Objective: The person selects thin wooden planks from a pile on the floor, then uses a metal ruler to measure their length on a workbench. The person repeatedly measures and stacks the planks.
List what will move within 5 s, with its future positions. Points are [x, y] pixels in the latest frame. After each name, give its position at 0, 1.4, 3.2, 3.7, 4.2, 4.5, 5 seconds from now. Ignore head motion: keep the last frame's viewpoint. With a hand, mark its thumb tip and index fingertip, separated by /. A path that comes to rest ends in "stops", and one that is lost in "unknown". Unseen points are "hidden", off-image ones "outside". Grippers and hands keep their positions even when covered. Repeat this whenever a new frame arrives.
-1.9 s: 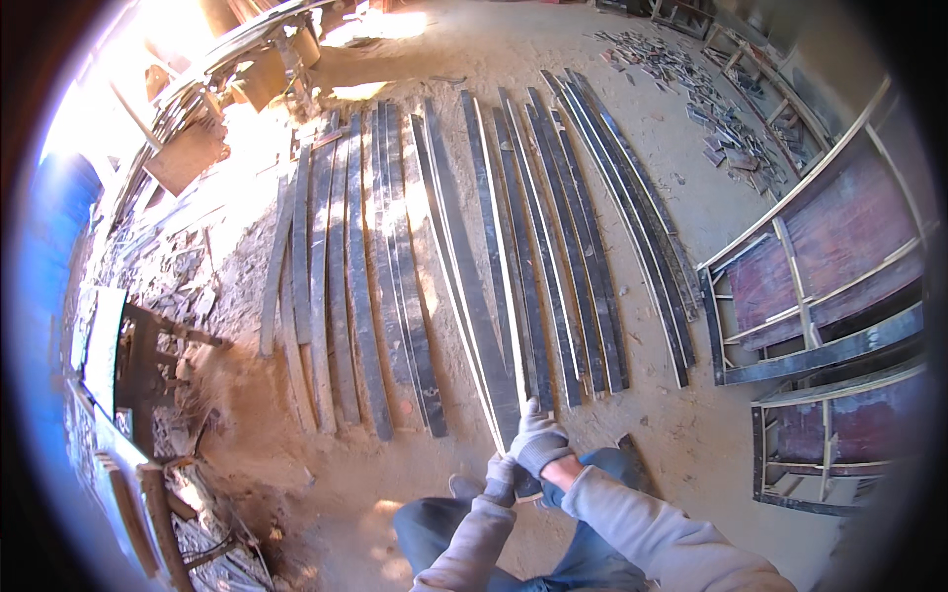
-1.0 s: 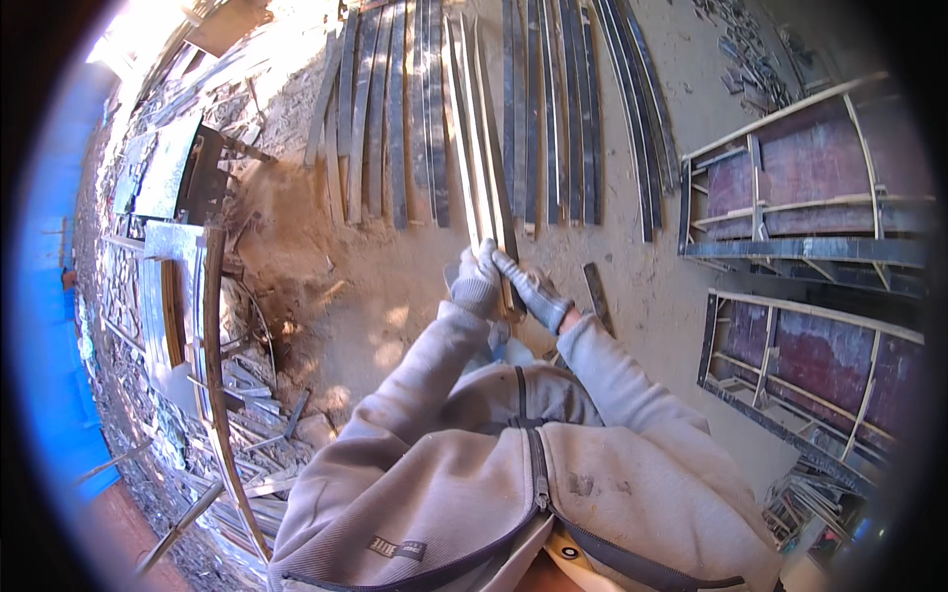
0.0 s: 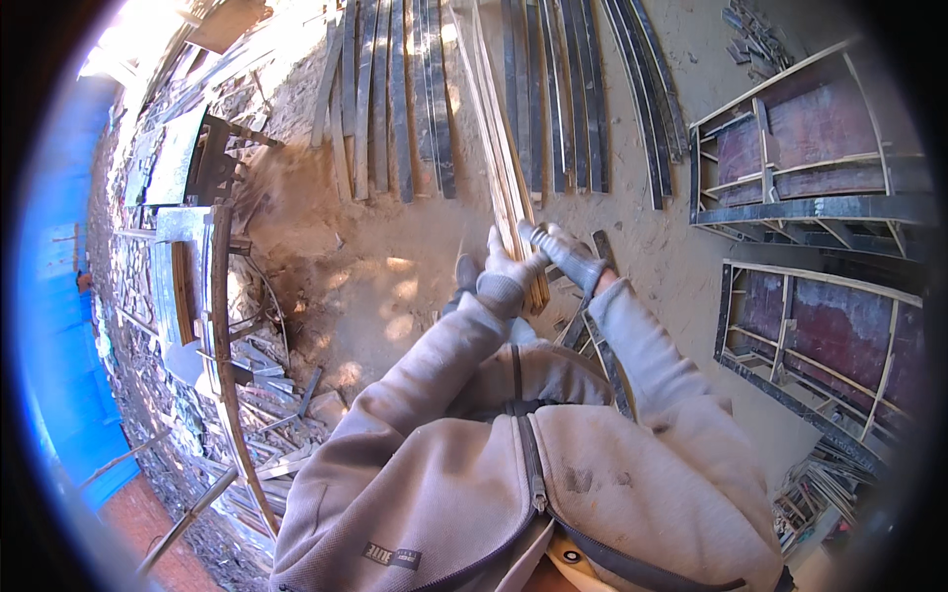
bundle of long thin wooden planks: [492, 133] [527, 226] [238, 305] [186, 295] [197, 303] stops
left hand: [546, 249]/[501, 226] [538, 213]/[535, 228] [217, 305]/[222, 298] [185, 321]/[191, 309] [218, 276]/[189, 275] [200, 291]/[185, 286] [197, 294]/[182, 284]
right hand: [517, 223]/[545, 228] [557, 495]/[593, 469] [416, 84]/[379, 69] [208, 96]/[186, 108] [216, 210]/[208, 215] [222, 215]/[215, 219] [219, 227]/[217, 227]

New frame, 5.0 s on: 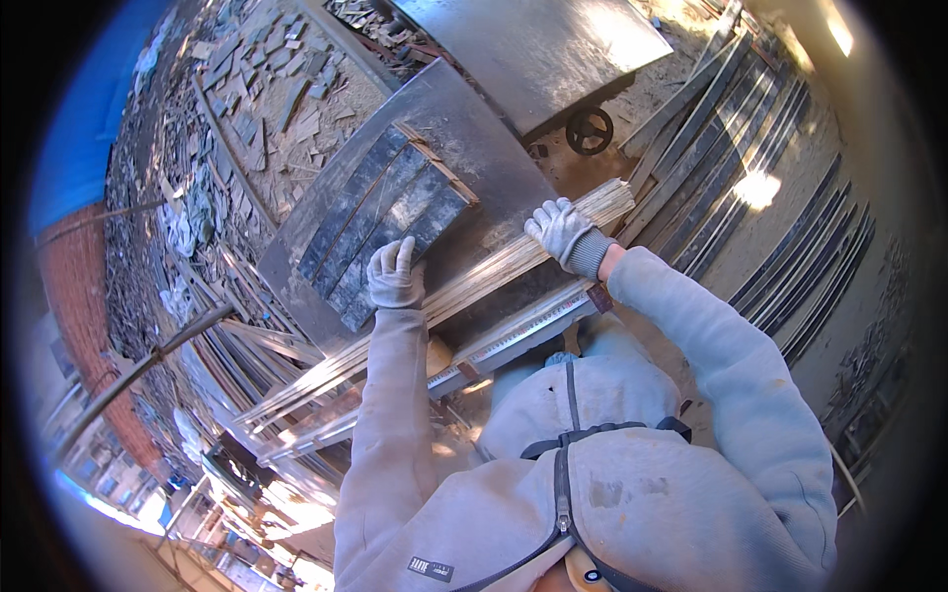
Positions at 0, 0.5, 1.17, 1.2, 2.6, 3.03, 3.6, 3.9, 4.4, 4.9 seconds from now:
bundle of long thin wooden planks: [441, 303] [448, 299] [436, 307] [435, 307] [417, 310] [408, 316] [413, 312] [417, 307] [415, 307] [405, 314]
left hand: [421, 265]/[412, 240] [469, 299]/[443, 256] [496, 288]/[466, 248] [495, 288]/[467, 248] [469, 286]/[441, 266] [462, 282]/[435, 266] [459, 282]/[434, 266] [457, 277]/[431, 264] [461, 271]/[431, 263] [469, 276]/[440, 264]
right hand: [546, 238]/[538, 228] [512, 257]/[511, 249] [570, 183]/[563, 189] [571, 182]/[566, 189] [508, 251]/[498, 237] [509, 253]/[498, 238] [514, 260]/[496, 238] [510, 256]/[496, 240] [508, 252]/[493, 234] [508, 255]/[489, 221]

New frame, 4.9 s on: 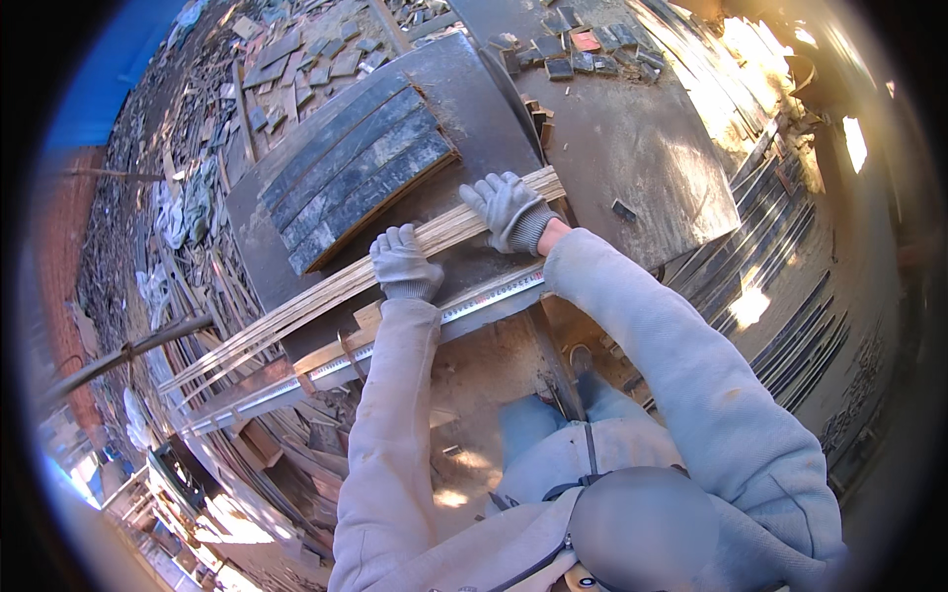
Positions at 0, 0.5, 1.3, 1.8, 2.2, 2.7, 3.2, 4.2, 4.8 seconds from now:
bundle of long thin wooden planks: [360, 277] [369, 271] [401, 247] [395, 252] [371, 278] [367, 278] [366, 272] [361, 285] [388, 295]
sliding metal saw table with ruler fence: [385, 207] [401, 201] [405, 206] [405, 206] [405, 206] [396, 205] [397, 196] [383, 218] [396, 251]
left hand: [439, 253]/[410, 229] [432, 272]/[407, 237] [415, 293]/[379, 245] [413, 287]/[394, 246] [421, 288]/[403, 249] [433, 269]/[405, 236] [436, 250]/[403, 227] [464, 265]/[407, 230] [395, 330]/[405, 258]
right hand: [485, 230]/[470, 188] [482, 235]/[481, 201] [533, 213]/[548, 205] [563, 200]/[581, 184] [464, 240]/[459, 223] [477, 226]/[473, 211] [480, 217]/[474, 198] [507, 230]/[492, 206] [754, 150]/[727, 104]

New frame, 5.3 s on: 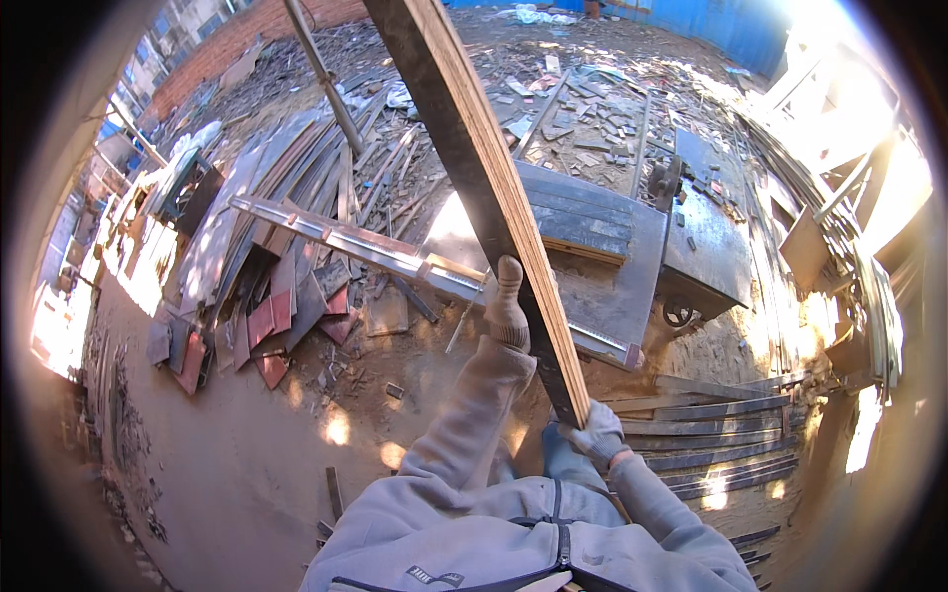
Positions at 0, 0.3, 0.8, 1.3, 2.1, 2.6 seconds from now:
bundle of long thin wooden planks: [489, 192] [643, 184] [696, 372] [667, 362] [642, 383] [651, 376]
left hand: [502, 261]/[536, 261] [568, 340]/[556, 307] [685, 385]/[660, 355] [625, 330]/[619, 317] [596, 343]/[600, 322] [589, 332]/[589, 316]
right hand: [565, 427]/[589, 405] [685, 274]/[698, 199] [807, 362]/[785, 356] [805, 396]/[791, 396] [782, 403]/[763, 408] [768, 403]/[756, 408]

